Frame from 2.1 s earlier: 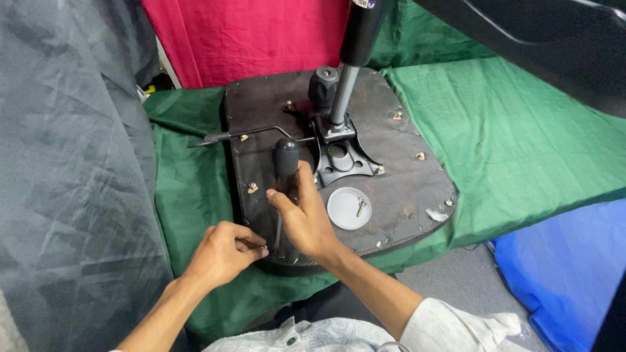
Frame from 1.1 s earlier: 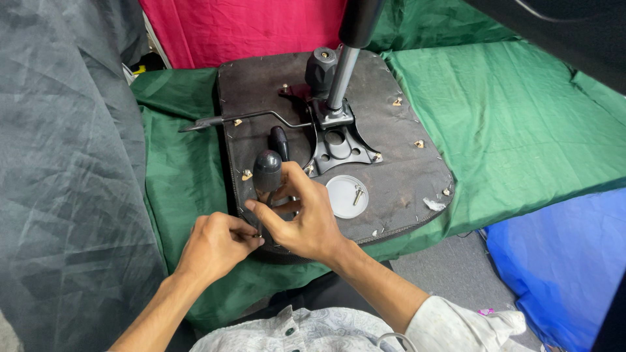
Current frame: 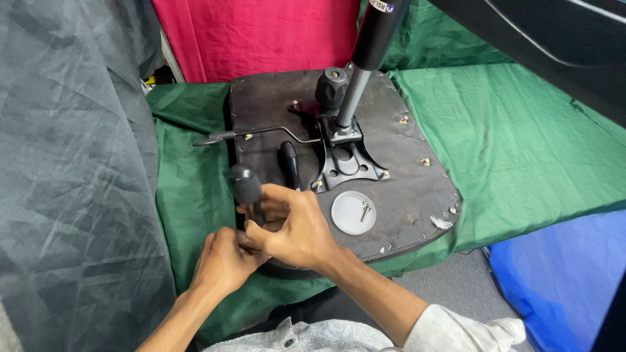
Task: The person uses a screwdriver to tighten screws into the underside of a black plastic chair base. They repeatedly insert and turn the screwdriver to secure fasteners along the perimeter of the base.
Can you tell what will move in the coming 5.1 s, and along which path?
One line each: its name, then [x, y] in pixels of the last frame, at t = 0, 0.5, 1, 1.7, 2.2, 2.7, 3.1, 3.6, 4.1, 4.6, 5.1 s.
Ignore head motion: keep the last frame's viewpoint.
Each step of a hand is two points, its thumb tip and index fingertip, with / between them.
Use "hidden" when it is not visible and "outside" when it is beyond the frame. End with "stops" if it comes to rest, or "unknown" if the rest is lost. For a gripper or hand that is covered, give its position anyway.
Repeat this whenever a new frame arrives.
screwdriver with ribbed black handle: [250, 198] [265, 194] [275, 188] [269, 215] [271, 214] [274, 211] [272, 213] [271, 198] [261, 184] [258, 191] [261, 188]
right hand: [251, 226]/[246, 205] [247, 219]/[255, 201] [269, 208]/[274, 203] [269, 246]/[274, 230] [267, 248]/[274, 229] [267, 247]/[276, 227] [270, 237]/[279, 231] [251, 199]/[258, 209] [236, 187]/[250, 192] [236, 200]/[248, 202] [249, 207]/[252, 197]

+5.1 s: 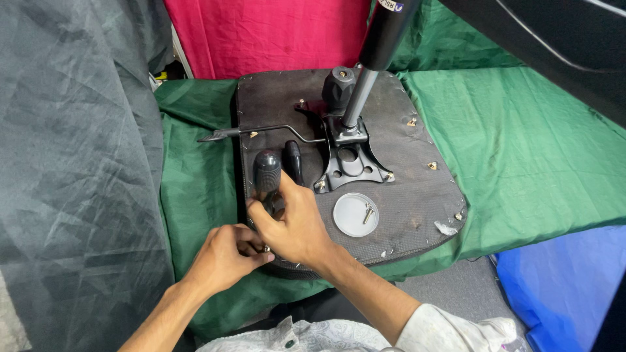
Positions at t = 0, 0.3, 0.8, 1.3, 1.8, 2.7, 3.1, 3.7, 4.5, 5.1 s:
screwdriver with ribbed black handle: [267, 184] [292, 179] [289, 189] [261, 202] [265, 182] [269, 218] [273, 212] [272, 215] [289, 182] [294, 198]
left hand: [268, 258]/[261, 250] [264, 256]/[261, 243] [267, 248]/[262, 239] [264, 253]/[258, 246] [268, 255]/[259, 250] [266, 247]/[259, 251] [260, 245]/[259, 254] [258, 249]/[257, 259] [259, 261]/[260, 244] [264, 253]/[259, 243]
right hand: [255, 202]/[257, 193] [277, 190]/[275, 186] [277, 202]/[273, 200] [244, 221]/[261, 211] [267, 211]/[252, 189] [269, 255]/[279, 238] [266, 255]/[282, 234] [271, 248]/[279, 237] [273, 187]/[278, 198] [281, 211]/[278, 205]

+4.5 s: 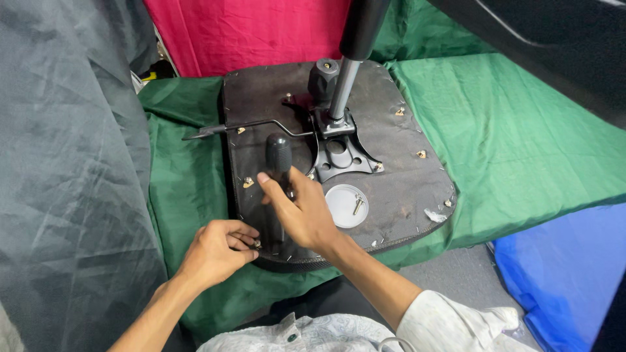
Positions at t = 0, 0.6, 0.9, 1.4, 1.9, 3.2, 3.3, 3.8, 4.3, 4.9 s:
screwdriver with ribbed black handle: [280, 174] [285, 190] [280, 193] [269, 197] [256, 190] [284, 199] [279, 200] [250, 194] [258, 182] [265, 192]
left hand: [254, 254]/[254, 237] [258, 246]/[253, 237] [261, 245]/[254, 238] [261, 244]/[255, 236] [259, 241]/[254, 236] [261, 243]/[256, 234] [261, 244]/[254, 237] [261, 245]/[252, 238] stops
right hand: [263, 179]/[270, 190] [272, 203]/[269, 197] [264, 207]/[264, 206] [255, 216]/[257, 218] [245, 215]/[249, 200] [267, 222]/[267, 211] [252, 218]/[262, 211] [236, 218]/[253, 199] [249, 214]/[245, 193] [258, 223]/[257, 187]

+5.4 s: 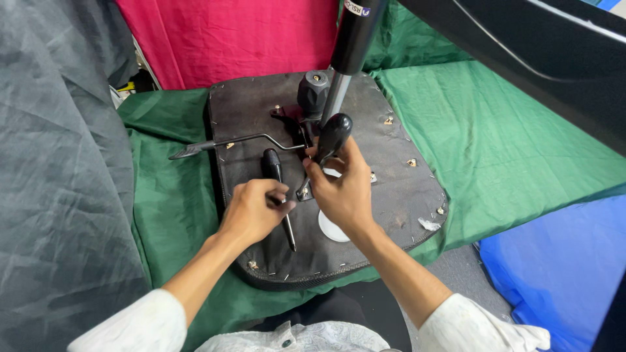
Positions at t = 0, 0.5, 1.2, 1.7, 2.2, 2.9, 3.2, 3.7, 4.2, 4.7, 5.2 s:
screwdriver with ribbed black handle: [327, 147] [317, 136] [311, 140] [321, 139] [341, 143] [301, 136] [291, 134] [283, 143] [309, 132] [314, 131] [311, 125]
left hand: [293, 204]/[284, 190] [306, 190]/[302, 186] [307, 188]/[303, 187] [308, 191]/[300, 187] [306, 190]/[301, 187] [304, 189]/[295, 198] [297, 186]/[291, 184] [287, 162]/[303, 167] [301, 188]/[298, 190] [303, 193]/[294, 195] [310, 190]/[301, 193]
right hand: [309, 160]/[320, 138] [297, 149]/[317, 139] [292, 155]/[316, 142] [309, 161]/[308, 142] [313, 154]/[325, 148] [290, 158]/[285, 144] [278, 161]/[288, 148] [283, 164]/[293, 156] [297, 155]/[302, 150] [292, 147]/[309, 136] [301, 153]/[303, 138]

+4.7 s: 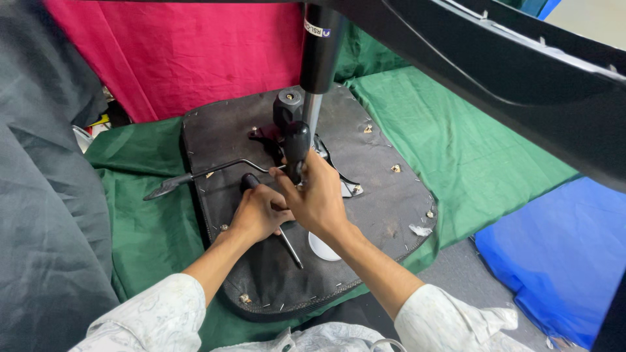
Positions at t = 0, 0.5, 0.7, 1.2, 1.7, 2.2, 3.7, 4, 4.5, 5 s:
screwdriver with ribbed black handle: [295, 154] [292, 146] [295, 145] [291, 160] [306, 155] [304, 157] [330, 147] [333, 169] [368, 133] [367, 134]
left hand: [295, 213]/[286, 215] [301, 210]/[292, 213] [298, 213]/[287, 218] [296, 216]/[289, 210] [291, 213]/[288, 208] [295, 207]/[292, 206] [303, 198]/[286, 182] [320, 199]/[310, 184] [331, 195]/[318, 184] [338, 190]/[330, 188]
right hand: [274, 172]/[291, 158] [285, 176]/[285, 160] [284, 169]/[282, 152] [279, 183]/[288, 174] [280, 173]/[313, 181] [277, 177]/[309, 176] [317, 165]/[320, 144] [336, 150]/[341, 138] [356, 145]/[362, 127] [355, 147]/[365, 130]

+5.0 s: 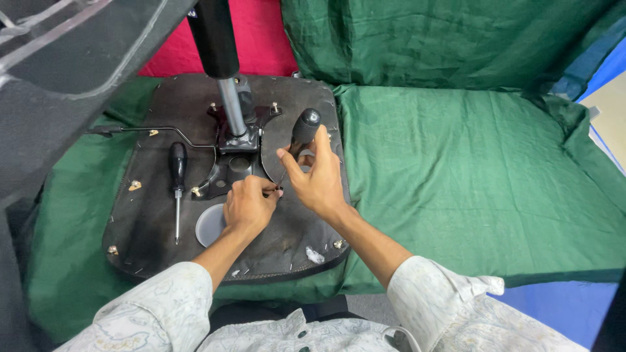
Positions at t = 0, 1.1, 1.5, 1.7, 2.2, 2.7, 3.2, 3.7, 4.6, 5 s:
screwdriver with ribbed black handle: [299, 140] [278, 133] [271, 137] [282, 136] [274, 145] [272, 135] [299, 134] [285, 140] [288, 137] [285, 131]
left hand: [280, 191]/[275, 187] [273, 188]/[263, 186] [283, 190]/[269, 188] stops
right hand: [282, 151]/[299, 135] [262, 155]/[274, 145] [269, 159]/[283, 148] [279, 161]/[277, 149] [265, 168]/[284, 144] [276, 161]/[274, 145] [293, 155]/[290, 132] [271, 160]/[287, 145] [270, 153]/[280, 142] [280, 156]/[280, 136]

